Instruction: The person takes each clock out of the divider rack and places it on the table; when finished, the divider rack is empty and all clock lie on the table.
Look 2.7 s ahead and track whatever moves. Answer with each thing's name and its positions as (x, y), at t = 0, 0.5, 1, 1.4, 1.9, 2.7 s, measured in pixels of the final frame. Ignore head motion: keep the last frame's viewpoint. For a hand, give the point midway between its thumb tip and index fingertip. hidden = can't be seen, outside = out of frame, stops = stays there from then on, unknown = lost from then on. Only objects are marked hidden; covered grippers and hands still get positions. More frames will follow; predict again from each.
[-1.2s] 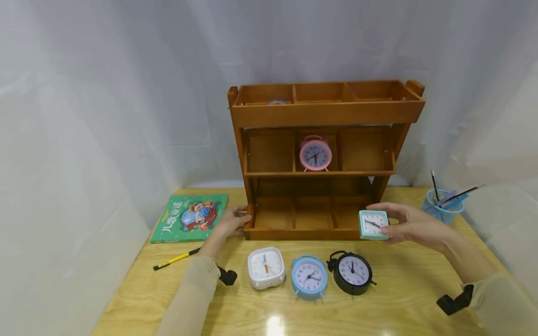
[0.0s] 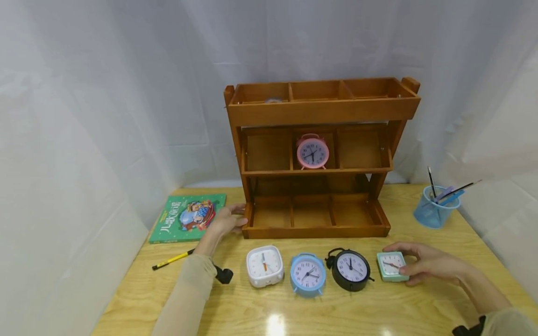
right hand: (380, 257) (377, 262) (364, 229) (332, 189) (310, 165) (296, 149)

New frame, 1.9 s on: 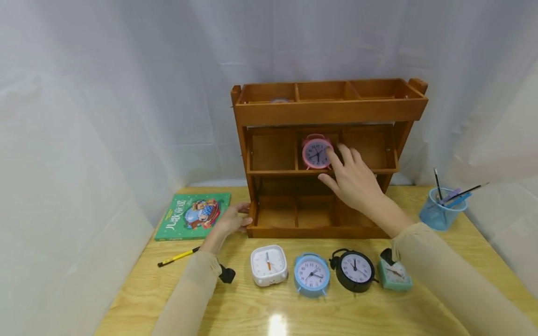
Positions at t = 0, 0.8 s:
right hand: (315, 165) (301, 149)

